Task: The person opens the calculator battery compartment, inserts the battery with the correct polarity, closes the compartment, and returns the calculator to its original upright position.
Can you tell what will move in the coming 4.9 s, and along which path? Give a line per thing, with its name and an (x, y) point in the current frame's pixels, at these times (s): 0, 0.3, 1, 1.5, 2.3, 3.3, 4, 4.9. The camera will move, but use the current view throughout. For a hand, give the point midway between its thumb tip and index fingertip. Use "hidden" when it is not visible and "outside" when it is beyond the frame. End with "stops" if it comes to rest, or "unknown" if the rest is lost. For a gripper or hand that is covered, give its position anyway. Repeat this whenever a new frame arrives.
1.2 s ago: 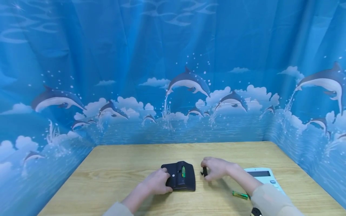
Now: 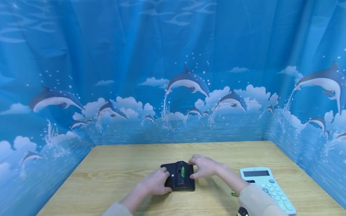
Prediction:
black battery cover: (191, 169) (188, 170) (183, 169) stops
right hand: (189, 171) (186, 171) (181, 171) (180, 171) (180, 172) (182, 172) (182, 172) (187, 171)

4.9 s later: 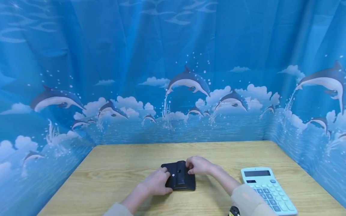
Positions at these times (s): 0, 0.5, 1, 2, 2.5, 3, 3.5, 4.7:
black calculator: (180, 176) (180, 176) (180, 176) (180, 176) (180, 176) (178, 176) (178, 174) (179, 157)
left hand: (170, 185) (170, 186) (166, 187) (167, 187) (167, 188) (167, 187) (166, 183) (163, 163)
right hand: (187, 171) (191, 167) (194, 168) (194, 168) (195, 167) (196, 168) (198, 169) (197, 160)

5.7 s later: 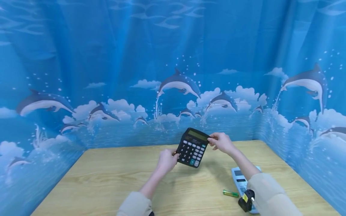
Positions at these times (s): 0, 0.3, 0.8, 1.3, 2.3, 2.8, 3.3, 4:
black calculator: (192, 148) (200, 148) (211, 149) (218, 152) (220, 159) stops
left hand: (178, 153) (186, 154) (198, 157) (205, 163) (208, 171) stops
right hand: (208, 139) (214, 138) (223, 137) (228, 139) (228, 147) (227, 146) (225, 145) (227, 149)

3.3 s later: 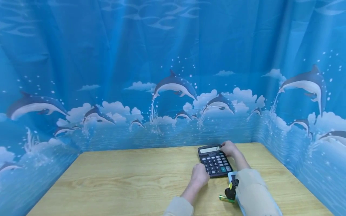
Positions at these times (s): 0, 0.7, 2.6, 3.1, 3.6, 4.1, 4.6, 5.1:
black calculator: (215, 161) (213, 161) (200, 163) stops
light blue calculator: (233, 178) (233, 178) (233, 178) (233, 178) (246, 196) (243, 193) (236, 184) (223, 177)
left hand: (205, 175) (205, 175) (239, 203) (247, 213) (246, 213) (244, 207) (232, 193) (217, 181)
right hand: (223, 148) (224, 152) (246, 169) (249, 174) (251, 175) (252, 171) (245, 165) (238, 162)

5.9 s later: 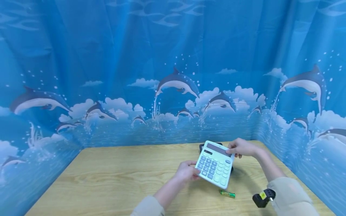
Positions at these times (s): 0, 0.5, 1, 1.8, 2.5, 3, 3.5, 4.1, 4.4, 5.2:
light blue calculator: (215, 164) (204, 160) (192, 155) (181, 152) (177, 152) (174, 157) (173, 161) (170, 167) (168, 171) (167, 175)
left hand: (199, 168) (188, 165) (176, 161) (166, 159) (159, 157) (157, 164) (156, 171) (153, 180) (152, 183) (151, 187)
right hand: (227, 154) (218, 151) (208, 146) (200, 145) (195, 146) (191, 150) (189, 154) (184, 158) (183, 162) (180, 166)

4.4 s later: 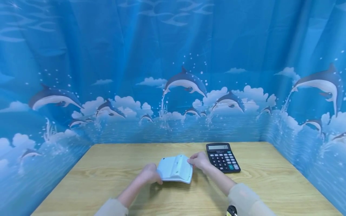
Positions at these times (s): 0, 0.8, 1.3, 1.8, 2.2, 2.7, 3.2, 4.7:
left hand: (158, 180) (157, 184) (158, 186) (158, 188) (158, 188) (164, 182) stops
right hand: (189, 160) (187, 164) (186, 165) (186, 165) (185, 166) (183, 165) (179, 171) (178, 173)

